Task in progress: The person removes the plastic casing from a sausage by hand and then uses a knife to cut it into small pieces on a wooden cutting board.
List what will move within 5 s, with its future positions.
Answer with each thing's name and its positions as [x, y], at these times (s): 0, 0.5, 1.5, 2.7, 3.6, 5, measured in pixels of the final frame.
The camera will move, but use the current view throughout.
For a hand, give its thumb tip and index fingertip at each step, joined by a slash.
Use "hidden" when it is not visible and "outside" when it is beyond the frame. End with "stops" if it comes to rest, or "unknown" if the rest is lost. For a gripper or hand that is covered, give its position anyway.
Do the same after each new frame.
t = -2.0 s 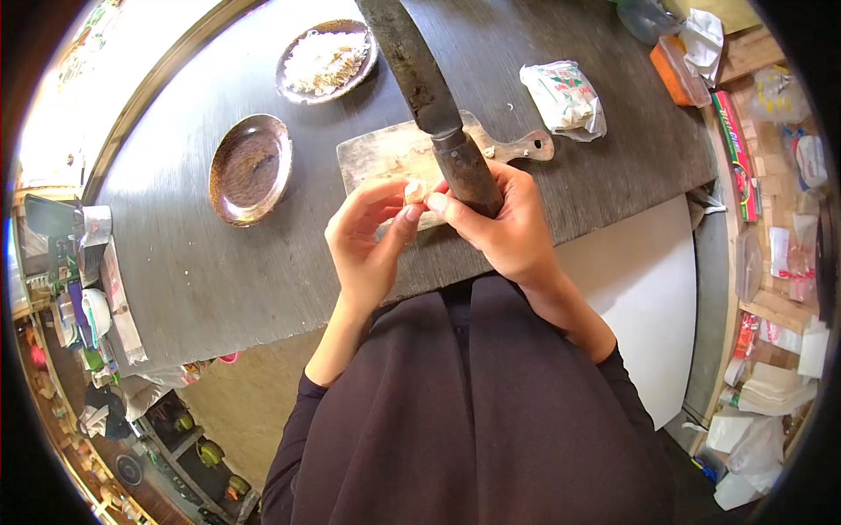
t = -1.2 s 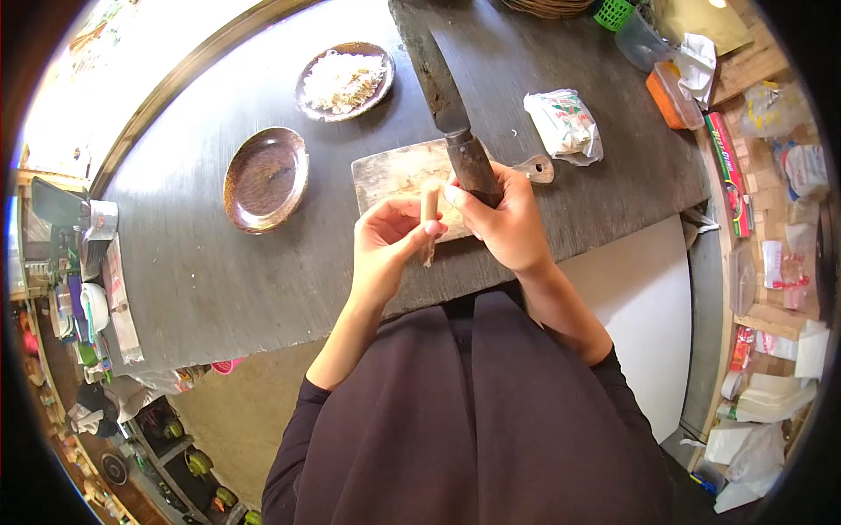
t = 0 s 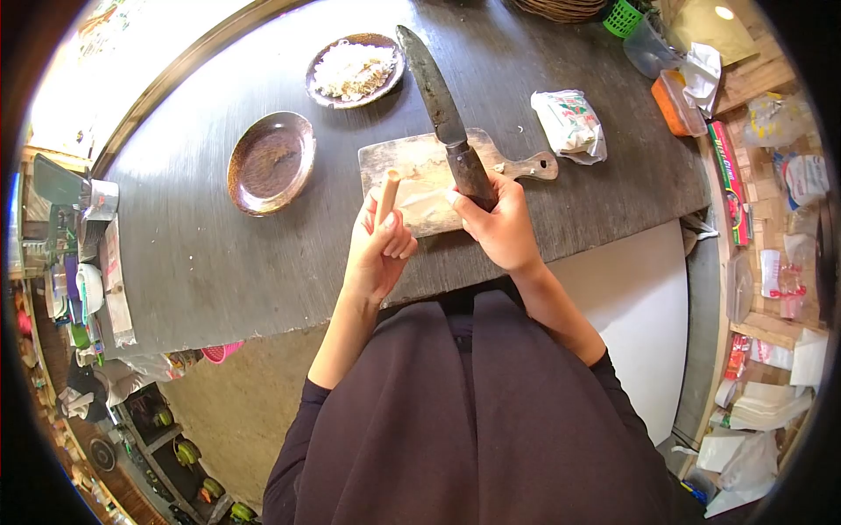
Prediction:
dark-handled kitchen knife: [448, 123] [424, 158] [449, 152] [471, 157] [442, 156] [472, 143]
pale pink sausage: [386, 203] [374, 185] [384, 183] [370, 162] [411, 174] [405, 190]
clear plastic sausage casing: [385, 210] [402, 211] [411, 208] [414, 209] [419, 212] [431, 209]
left hand: [379, 204]/[391, 205] [360, 190]/[380, 206] [376, 201]/[378, 201] [344, 184]/[360, 191] [375, 196]/[386, 188] [404, 213]/[422, 216]
right hand: [447, 196]/[455, 204] [426, 233]/[430, 234] [435, 228]/[435, 228] [452, 225]/[451, 223] [427, 231]/[430, 227] [444, 219]/[449, 221]

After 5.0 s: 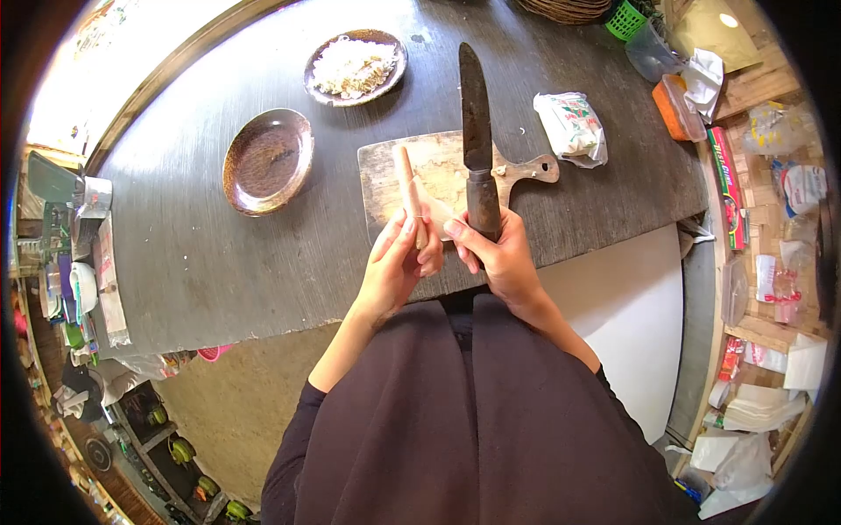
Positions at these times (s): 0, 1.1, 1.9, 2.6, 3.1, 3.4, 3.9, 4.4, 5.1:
dark-handled kitchen knife: [478, 147] [524, 137] [541, 136] [514, 145] [494, 152] [532, 132] [550, 133] [562, 122] [573, 133]
pale pink sausage: [409, 194] [427, 209] [441, 205] [421, 195] [427, 236] [380, 234] [387, 222] [382, 210] [373, 204]
clear plastic sausage casing: [435, 214] [468, 221] [480, 226] [440, 223] [460, 227] [448, 214] [457, 215] [463, 205] [468, 193]
left hand: [408, 218]/[426, 221] [427, 247]/[447, 239] [433, 256]/[435, 245] [389, 251]/[409, 240] [401, 257]/[423, 239] [427, 228]/[421, 215] [417, 224]/[418, 215] [407, 213]/[407, 199] [376, 206]/[378, 187]
right hand: [448, 224]/[453, 226] [500, 222]/[509, 224] [527, 222]/[526, 228] [498, 210]/[480, 207] [484, 210]/[468, 212] [501, 208]/[490, 201] [511, 204]/[508, 196] [517, 196]/[512, 193] [531, 188]/[532, 186]

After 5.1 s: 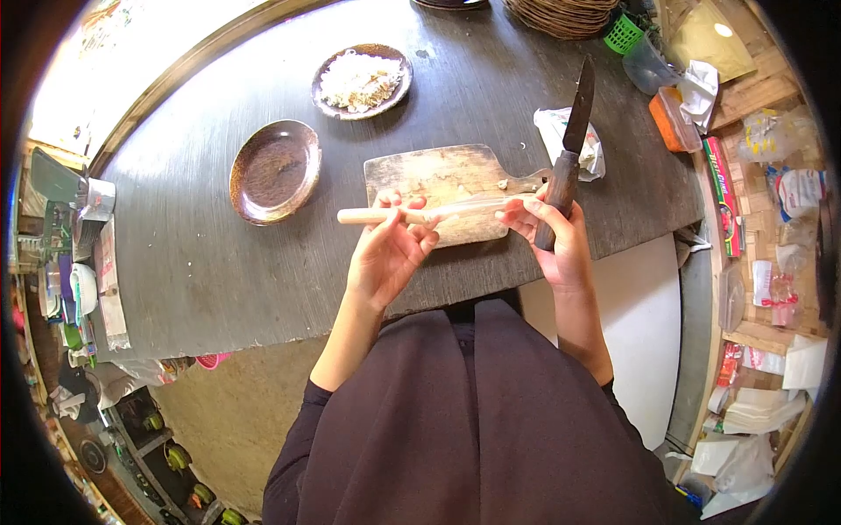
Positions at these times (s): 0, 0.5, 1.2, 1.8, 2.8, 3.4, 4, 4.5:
dark-handled kitchen knife: [572, 148] [614, 181] [642, 160] [475, 228] [461, 236] [489, 245] [533, 240] [544, 198]
pale pink sausage: [382, 215] [410, 196] [369, 190] [327, 213] [318, 214] [324, 214] [403, 242] [424, 235]
clear plastic sausage casing: [473, 206] [527, 198] [595, 174] [593, 185] stops
left hand: [385, 217]/[387, 199] [414, 192]/[425, 186] [379, 198]/[383, 191] [323, 213]/[336, 205] [315, 220]/[328, 213] [320, 222]/[333, 216] [396, 249]/[407, 243] [419, 245]/[428, 235]
right hand: [532, 201]/[533, 199] [577, 206]/[574, 205] [601, 183]/[621, 184] [496, 266]/[511, 251] [481, 276]/[496, 264] [501, 281]/[517, 272] [540, 270]/[550, 274] [553, 232]/[533, 239]

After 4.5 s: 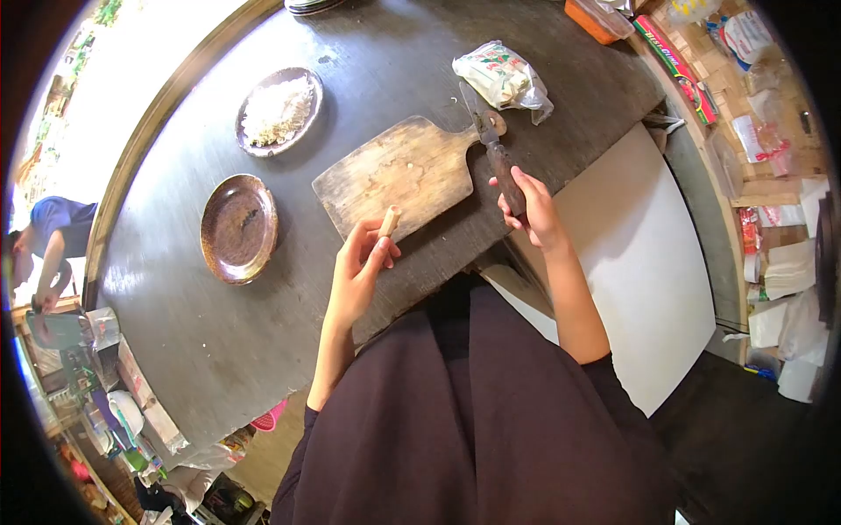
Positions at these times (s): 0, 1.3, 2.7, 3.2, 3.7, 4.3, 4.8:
dark-handled kitchen knife: [491, 140] [534, 173] [446, 197] [446, 201] [437, 198] [446, 191] [432, 201]
pale pink sausage: [388, 227] [367, 209] [373, 197] [375, 193] [374, 193] [374, 191] [385, 189]
left hand: [386, 238]/[392, 225] [367, 221]/[365, 198] [371, 210]/[363, 197] [365, 209]/[355, 197] [370, 208]/[361, 198] [366, 206]/[357, 191] [383, 209]/[371, 201]
right hand: [515, 169]/[498, 185] [565, 196]/[543, 209] [483, 220]/[470, 185] [484, 223]/[458, 200] [478, 221]/[456, 193] [484, 218]/[466, 189] [469, 231]/[453, 199]

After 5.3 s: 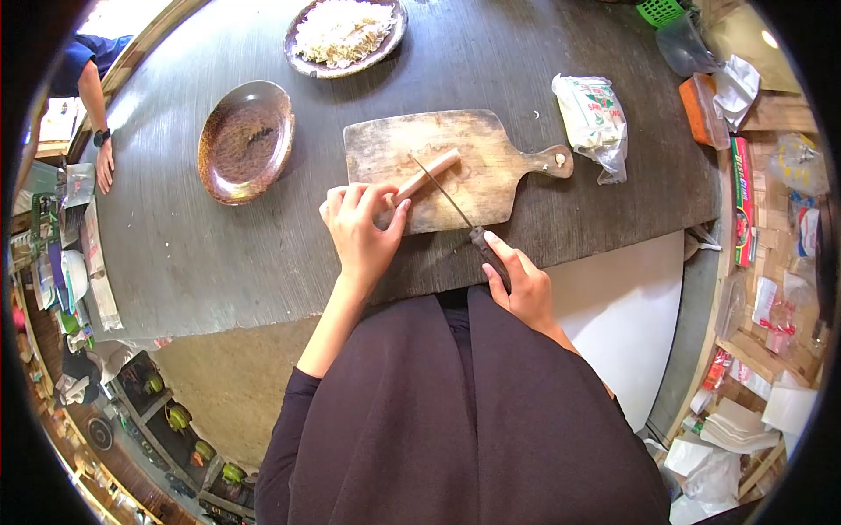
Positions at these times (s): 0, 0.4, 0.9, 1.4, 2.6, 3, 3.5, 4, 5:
dark-handled kitchen knife: [467, 219] [465, 220] [459, 220] [459, 222] [449, 234] [445, 233] [447, 231] [444, 229] [438, 227]
pale pink sausage: [423, 177] [422, 177] [422, 177] [423, 177] [399, 190] stops
left hand: [402, 204]/[394, 192] [401, 205]/[393, 194] [410, 195]/[403, 184] [412, 197]/[405, 184] [410, 206]/[355, 162] [407, 207]/[377, 175] [407, 204]/[393, 182] stops
right hand: [484, 268]/[488, 233] [484, 267]/[487, 233] [479, 269]/[480, 235] [477, 267]/[480, 233] [470, 278]/[474, 245] [463, 277]/[465, 243] [465, 275]/[467, 241] [462, 273]/[462, 238] [455, 269]/[453, 236]

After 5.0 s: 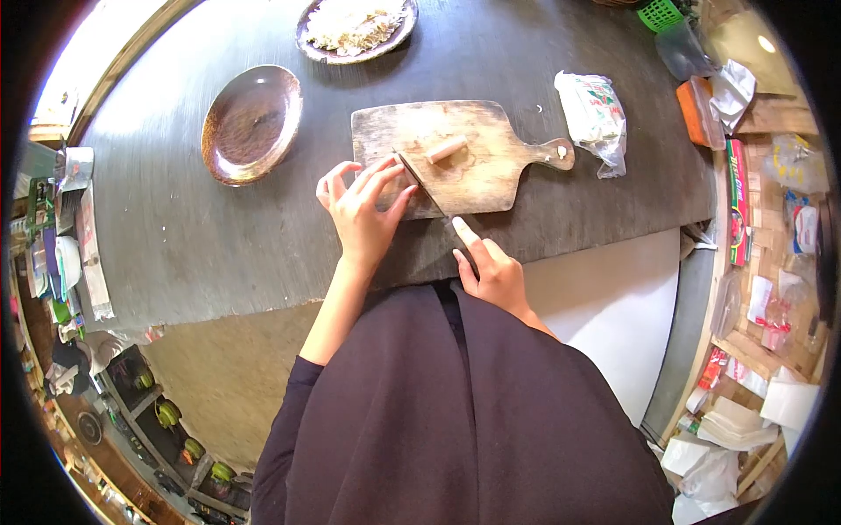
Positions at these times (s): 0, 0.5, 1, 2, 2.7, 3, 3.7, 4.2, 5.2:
dark-handled kitchen knife: [443, 211] [460, 211] [476, 211] [493, 197] [442, 220] [439, 221] [433, 218] [437, 219] [506, 194]
left hand: [409, 191]/[399, 169] [410, 191]/[401, 168] [413, 189]/[402, 165] [402, 196]/[381, 167] [396, 201]/[391, 186] [396, 201]/[389, 187] [394, 201]/[389, 186] [397, 201]/[392, 188] [403, 173]/[403, 162]
right hand: [459, 255]/[458, 220] [475, 255]/[481, 221] [488, 255]/[496, 222] [504, 244]/[514, 211] [466, 260]/[465, 226] [460, 262]/[457, 227] [456, 255]/[452, 222] [463, 256]/[460, 225] [518, 243]/[522, 210]

